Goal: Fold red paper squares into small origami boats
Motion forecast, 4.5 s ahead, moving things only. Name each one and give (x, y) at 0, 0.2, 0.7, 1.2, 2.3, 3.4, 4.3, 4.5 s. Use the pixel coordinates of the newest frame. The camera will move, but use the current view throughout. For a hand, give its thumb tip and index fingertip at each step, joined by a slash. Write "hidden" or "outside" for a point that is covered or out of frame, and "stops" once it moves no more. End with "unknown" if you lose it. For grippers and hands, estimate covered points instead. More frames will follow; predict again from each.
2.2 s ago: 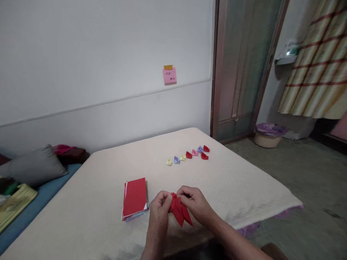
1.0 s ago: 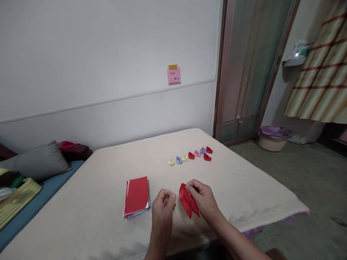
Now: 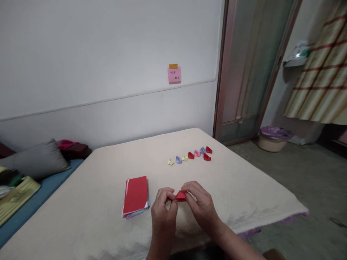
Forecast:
creased red origami paper: (181, 196) (181, 194) (178, 196) (174, 197) (174, 198) (175, 196) stops
left hand: (175, 199)/(176, 200) (179, 202)/(177, 198) (172, 199)/(175, 197) (166, 199)/(174, 199) (170, 194)/(169, 204) (172, 193)/(172, 197) (173, 195)/(168, 186) (176, 197)/(174, 192)
right hand: (187, 192)/(182, 195) (188, 189)/(185, 192) (188, 194)/(184, 196) (186, 187)/(181, 189) (184, 190)/(184, 196) (179, 195)/(178, 198) (183, 191)/(184, 197) (182, 190)/(184, 197)

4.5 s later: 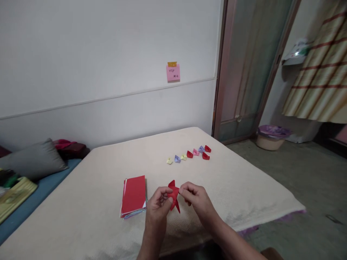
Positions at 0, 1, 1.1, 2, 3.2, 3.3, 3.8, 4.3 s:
creased red origami paper: (173, 195) (173, 193) (173, 192) (178, 200) (176, 194) (174, 195) stops
right hand: (180, 189)/(182, 197) (178, 198)/(180, 206) (178, 198)/(180, 206) (184, 187)/(183, 191) (187, 194)/(186, 178) (186, 194)/(186, 178) (189, 193)/(186, 175) (191, 194)/(185, 176)

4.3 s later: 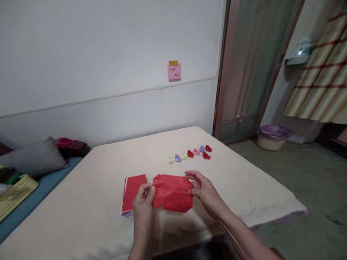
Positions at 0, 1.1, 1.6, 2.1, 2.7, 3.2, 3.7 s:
creased red origami paper: (172, 193) (174, 213) (183, 211) (185, 211) (187, 210) hidden hidden
left hand: (154, 187)/(153, 187) (170, 190)/(171, 185) unknown
right hand: (192, 193)/(186, 175) (177, 203)/(172, 210) (180, 190)/(174, 180) (169, 204)/(160, 206) (178, 187)/(181, 202) (188, 188)/(177, 188) (187, 184)/(177, 186)

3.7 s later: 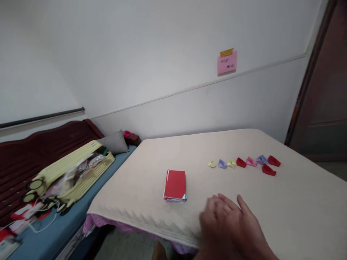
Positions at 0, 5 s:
left hand: (224, 203)/(226, 208) outside

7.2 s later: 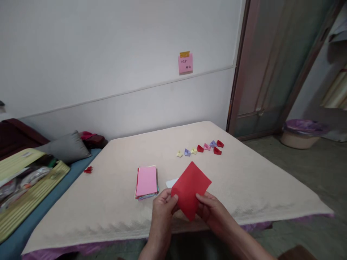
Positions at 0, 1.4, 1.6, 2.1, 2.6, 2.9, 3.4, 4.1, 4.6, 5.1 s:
smooth red paper square: (191, 189) (191, 189) (189, 189) (187, 195) (186, 190) (186, 192) (192, 200) (188, 195) (183, 190) (189, 189)
left hand: (180, 195)/(181, 190) (173, 191)/(172, 195) (171, 190)/(172, 195) (177, 191)/(175, 186) (181, 196)/(180, 196) (180, 200)/(173, 187) (183, 198)/(181, 192) (178, 191)/(185, 194) (179, 193)/(183, 193) (187, 196)/(195, 203)
right hand: (195, 192)/(189, 189) (198, 191)/(194, 186) (199, 189)/(196, 189) (195, 194)/(193, 198) (196, 195)/(203, 198) (199, 196)/(198, 181) (196, 199)/(197, 195) (197, 192)/(197, 196) (199, 204)/(191, 197) (198, 193)/(204, 198)

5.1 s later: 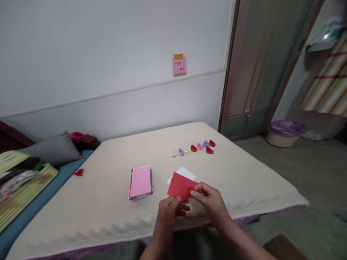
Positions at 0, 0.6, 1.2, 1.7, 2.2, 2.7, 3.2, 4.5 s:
smooth red paper square: (182, 188) (184, 189) (181, 192) (182, 191) (180, 190) (185, 195) (182, 189) (185, 190)
left hand: (180, 194)/(187, 201) (184, 197)/(190, 203) (185, 199)/(188, 208) (183, 198)/(186, 207) (175, 193)/(176, 195) (178, 197)/(181, 198) (175, 197)/(177, 189) (182, 200)/(173, 189)
right hand: (191, 191)/(196, 196) (193, 191)/(200, 196) (193, 188)/(198, 185) (190, 192)/(192, 182) (184, 205)/(181, 190) (189, 195)/(186, 183) (190, 194)/(191, 198) (189, 195)/(196, 179)

